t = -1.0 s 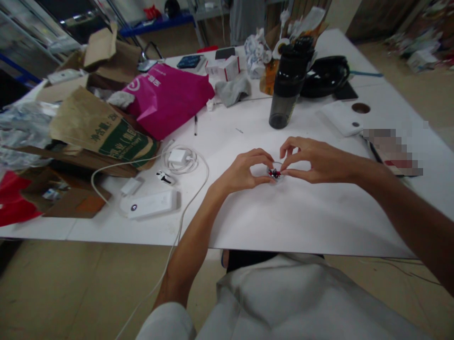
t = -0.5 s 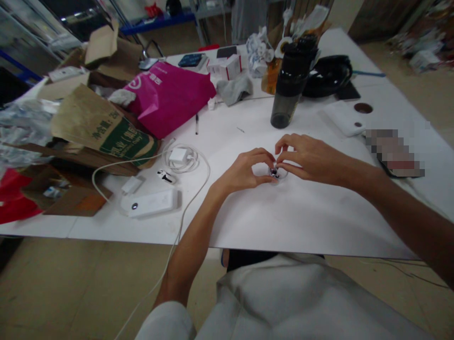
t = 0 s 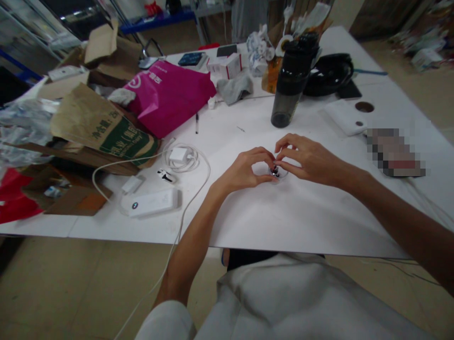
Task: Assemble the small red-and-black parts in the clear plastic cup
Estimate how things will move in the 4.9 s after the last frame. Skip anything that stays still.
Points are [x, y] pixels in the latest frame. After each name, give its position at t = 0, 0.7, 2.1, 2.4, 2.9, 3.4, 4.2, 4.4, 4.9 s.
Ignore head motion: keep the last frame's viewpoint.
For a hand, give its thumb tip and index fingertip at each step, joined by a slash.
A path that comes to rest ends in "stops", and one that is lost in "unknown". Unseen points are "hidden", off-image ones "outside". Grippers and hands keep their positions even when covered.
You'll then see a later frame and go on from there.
left hand: [280, 182]/[275, 172] [280, 182]/[275, 172] [280, 181]/[275, 172] [280, 181]/[276, 172] [279, 182]/[275, 172] [274, 173]/[275, 173] stops
right hand: [279, 163]/[276, 163] [281, 164]/[275, 164] [287, 167]/[284, 169] [286, 167]/[284, 168] [284, 172]/[280, 171] [280, 177]/[276, 177] [282, 174]/[278, 175] stops

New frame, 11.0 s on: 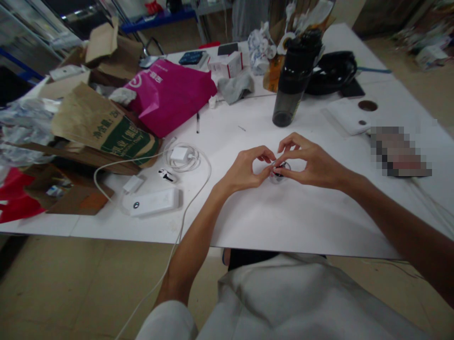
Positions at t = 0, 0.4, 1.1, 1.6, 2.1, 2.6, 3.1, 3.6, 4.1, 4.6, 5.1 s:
right hand: [276, 171]/[274, 170] [278, 172]/[275, 169] [286, 169]/[283, 165] [281, 165]/[279, 164] [280, 166]/[279, 165] [282, 167]/[281, 166] [281, 167]/[283, 166] [282, 168]/[284, 167] [284, 169]/[281, 169] stops

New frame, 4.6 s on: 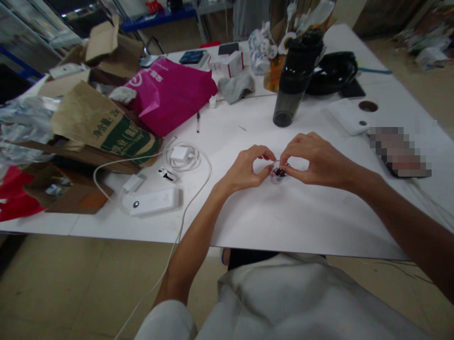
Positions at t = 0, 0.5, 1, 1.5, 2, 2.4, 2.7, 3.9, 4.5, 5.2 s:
right hand: [285, 168]/[281, 168] [284, 168]/[280, 168] [285, 167]/[283, 167] [291, 171]/[289, 170] [291, 173]/[289, 174] [286, 172]/[284, 173] [286, 172]/[283, 173] [286, 173]/[282, 174] [292, 170]/[288, 168] [292, 168]/[288, 170]

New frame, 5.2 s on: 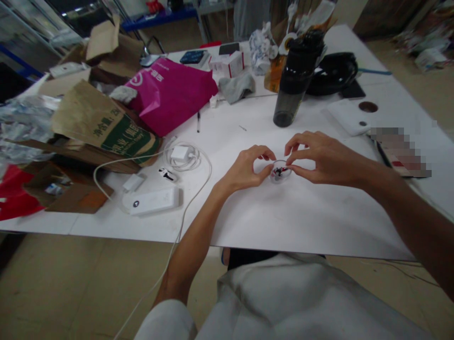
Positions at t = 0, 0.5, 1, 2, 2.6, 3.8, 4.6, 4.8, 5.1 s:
left hand: [272, 167]/[275, 163] [273, 169]/[278, 167] [273, 169]/[277, 171] stops
right hand: [292, 168]/[289, 170] [292, 168]/[288, 170] [291, 172]/[287, 172] [287, 170]/[286, 172] [282, 163]/[283, 164] [290, 161]/[282, 168] [294, 159]/[280, 166] [295, 159]/[280, 166] [288, 172]/[283, 171]

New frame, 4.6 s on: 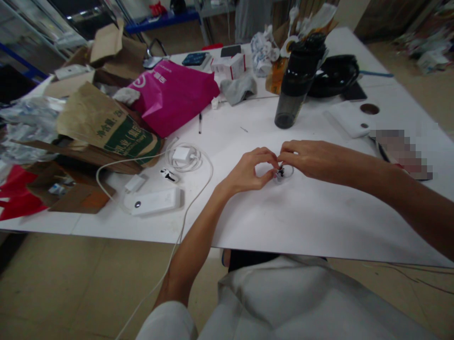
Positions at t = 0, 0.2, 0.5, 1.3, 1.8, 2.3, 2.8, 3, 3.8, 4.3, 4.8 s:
right hand: [296, 161]/[282, 168] [297, 161]/[282, 168] [290, 174]/[285, 172] [292, 172]/[288, 173] [292, 165]/[288, 165] [292, 166]/[288, 167] [291, 167]/[287, 166] [292, 167]/[288, 167] [285, 175]/[281, 173] stops

